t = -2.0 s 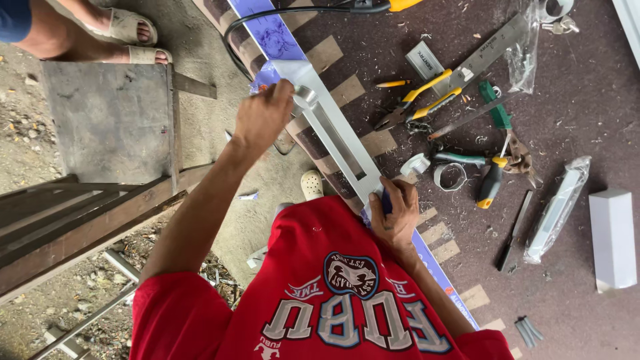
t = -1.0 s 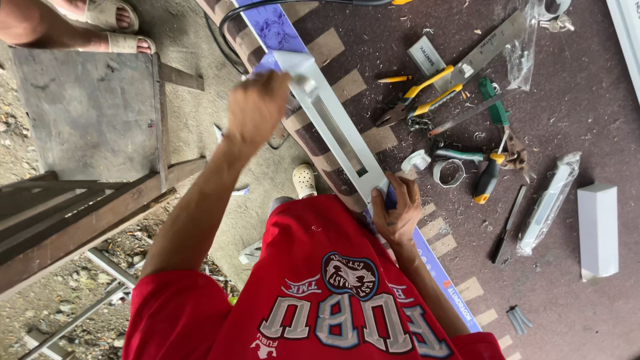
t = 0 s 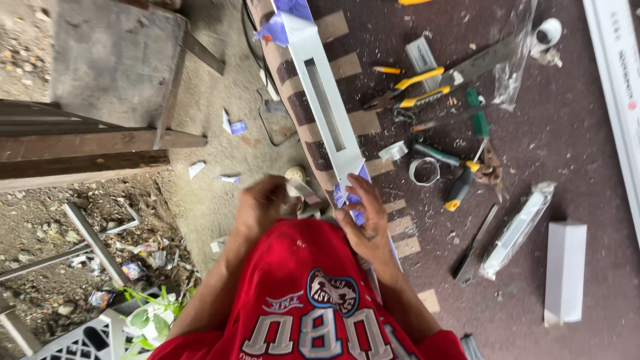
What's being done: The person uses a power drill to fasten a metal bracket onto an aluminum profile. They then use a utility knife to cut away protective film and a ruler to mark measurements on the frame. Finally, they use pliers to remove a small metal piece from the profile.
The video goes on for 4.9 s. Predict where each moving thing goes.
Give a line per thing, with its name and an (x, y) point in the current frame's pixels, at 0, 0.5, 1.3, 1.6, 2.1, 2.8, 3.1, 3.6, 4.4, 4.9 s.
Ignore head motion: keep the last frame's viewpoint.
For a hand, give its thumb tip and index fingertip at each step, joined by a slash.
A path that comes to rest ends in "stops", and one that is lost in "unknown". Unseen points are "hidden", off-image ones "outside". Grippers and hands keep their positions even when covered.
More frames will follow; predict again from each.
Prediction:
curled aluminum strip: (303, 192) (460, 177) (466, 222) stops
thin metal file with dark handle: (476, 243) (476, 243) (476, 243) (481, 229) (484, 268) (329, 198) (339, 191) (346, 188) stops
left hand: (282, 191)/(284, 184) (336, 227)/(338, 214) (464, 206)/(470, 194) (379, 243)/(383, 237) (302, 211)/(305, 203) (336, 160)/(351, 121) (345, 149)/(350, 119) (352, 138)/(350, 119) stops
right hand: (341, 209)/(350, 183) (475, 206)/(490, 188) (466, 275)/(476, 264) (474, 251)/(497, 241) (509, 251)/(504, 243) (341, 164)/(328, 159) (349, 154)/(340, 149) (352, 150)/(342, 145) (353, 155)/(341, 150) (354, 149)/(342, 145)

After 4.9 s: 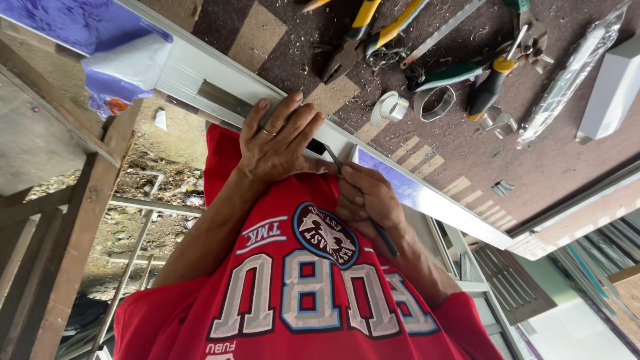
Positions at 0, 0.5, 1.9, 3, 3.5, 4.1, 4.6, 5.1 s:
thin metal file with dark handle: (359, 198) (351, 200) (342, 202) (340, 192) (332, 198) (309, 185) (311, 189) (316, 181)
right hand: (344, 165)/(330, 170) (338, 162)/(322, 166) (328, 159)/(314, 162) (328, 156)/(314, 159) (317, 155)/(302, 157) (308, 147)/(292, 150) stops

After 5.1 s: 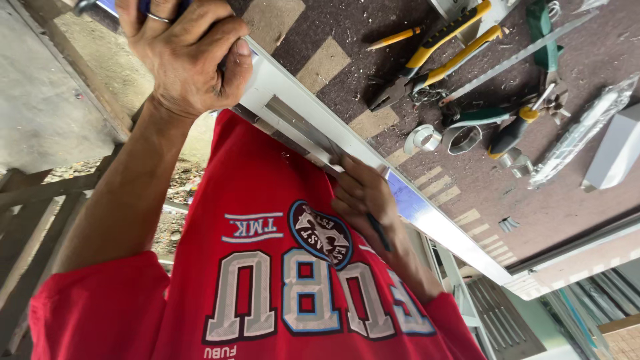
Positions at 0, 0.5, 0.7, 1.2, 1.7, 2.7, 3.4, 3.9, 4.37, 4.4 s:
thin metal file with dark handle: (359, 195) (358, 197) (348, 193) (347, 195) (342, 197) (340, 190) (323, 175) (318, 177) (313, 176) (307, 167)
left hand: (233, 43)/(239, 33) (236, 37)/(240, 25) (238, 37)/(238, 22) (236, 41)/(236, 26) (241, 42)/(239, 28) (225, 32)/(224, 17) (223, 26)/(222, 13) (219, 32)/(222, 21) (220, 27)/(224, 14) (219, 27)/(224, 15)
right hand: (351, 161)/(336, 164) (346, 160)/(332, 163) (345, 160)/(330, 162) (343, 161)/(329, 164) (339, 156)/(324, 159) (332, 154)/(315, 155) (316, 137)/(300, 137) (314, 138)/(298, 140) (301, 126)/(284, 128) (301, 127)/(287, 131)

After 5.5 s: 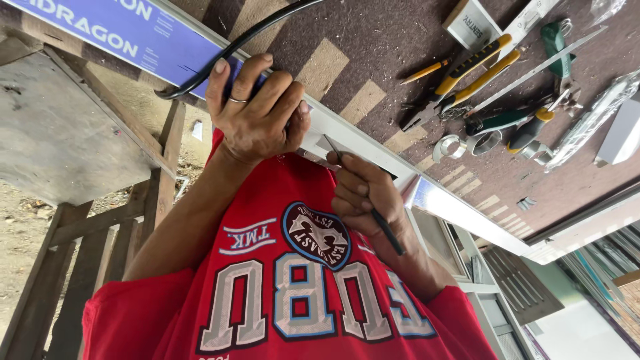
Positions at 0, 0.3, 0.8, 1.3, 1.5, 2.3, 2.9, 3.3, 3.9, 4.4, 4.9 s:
thin metal file with dark handle: (363, 195) (355, 194) (363, 199) (362, 194) (362, 196) (360, 195) (371, 199) (375, 202) (383, 204) (389, 209) (450, 261)
right hand: (347, 156)/(331, 160) (346, 159)/(330, 160) (349, 156)/(331, 158) (352, 159)/(335, 159) (353, 161)/(335, 162) (351, 159)/(334, 162) (362, 165)/(345, 167) (367, 169)/(352, 171) (373, 170)/(357, 173) (379, 174)/(363, 175) (448, 206)/(427, 203)

